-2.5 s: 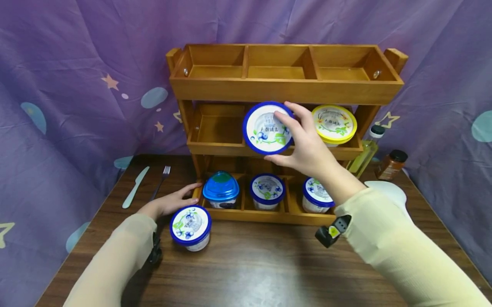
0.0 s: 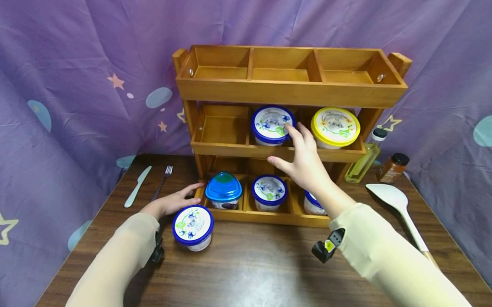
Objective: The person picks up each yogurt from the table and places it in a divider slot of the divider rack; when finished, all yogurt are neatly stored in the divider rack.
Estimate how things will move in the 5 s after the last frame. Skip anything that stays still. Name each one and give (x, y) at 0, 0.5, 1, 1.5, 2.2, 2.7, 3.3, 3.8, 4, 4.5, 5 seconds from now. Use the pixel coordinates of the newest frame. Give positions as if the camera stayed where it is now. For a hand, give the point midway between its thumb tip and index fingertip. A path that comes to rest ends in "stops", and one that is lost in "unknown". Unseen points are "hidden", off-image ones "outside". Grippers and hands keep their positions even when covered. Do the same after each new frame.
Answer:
blue-rimmed yogurt cup: (193, 228) (193, 228) (193, 228) (193, 228) (194, 231) (196, 233) (197, 233) (201, 213) (205, 205) (208, 170) (214, 142)
right hand: (285, 142) (269, 175) (237, 210) (217, 225) (212, 232) (208, 236) (208, 233) (214, 214) (217, 204) (221, 172) (226, 146)

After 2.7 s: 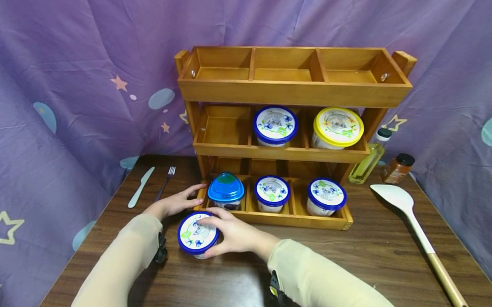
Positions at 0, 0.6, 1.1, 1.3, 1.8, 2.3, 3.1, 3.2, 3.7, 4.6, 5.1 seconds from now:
blue-rimmed yogurt cup: (198, 234) (199, 233) (203, 214) (207, 206) (209, 171) (215, 143) (216, 126) stops
right hand: (210, 236) (210, 233) (216, 214) (219, 205) (223, 173) (228, 147) (231, 134) (231, 134) (231, 133) (227, 128) (228, 129)

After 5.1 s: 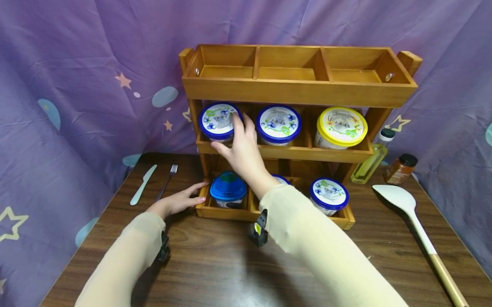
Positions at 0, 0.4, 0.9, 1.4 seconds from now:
right hand: (231, 128) (237, 135) (243, 154) (255, 174)

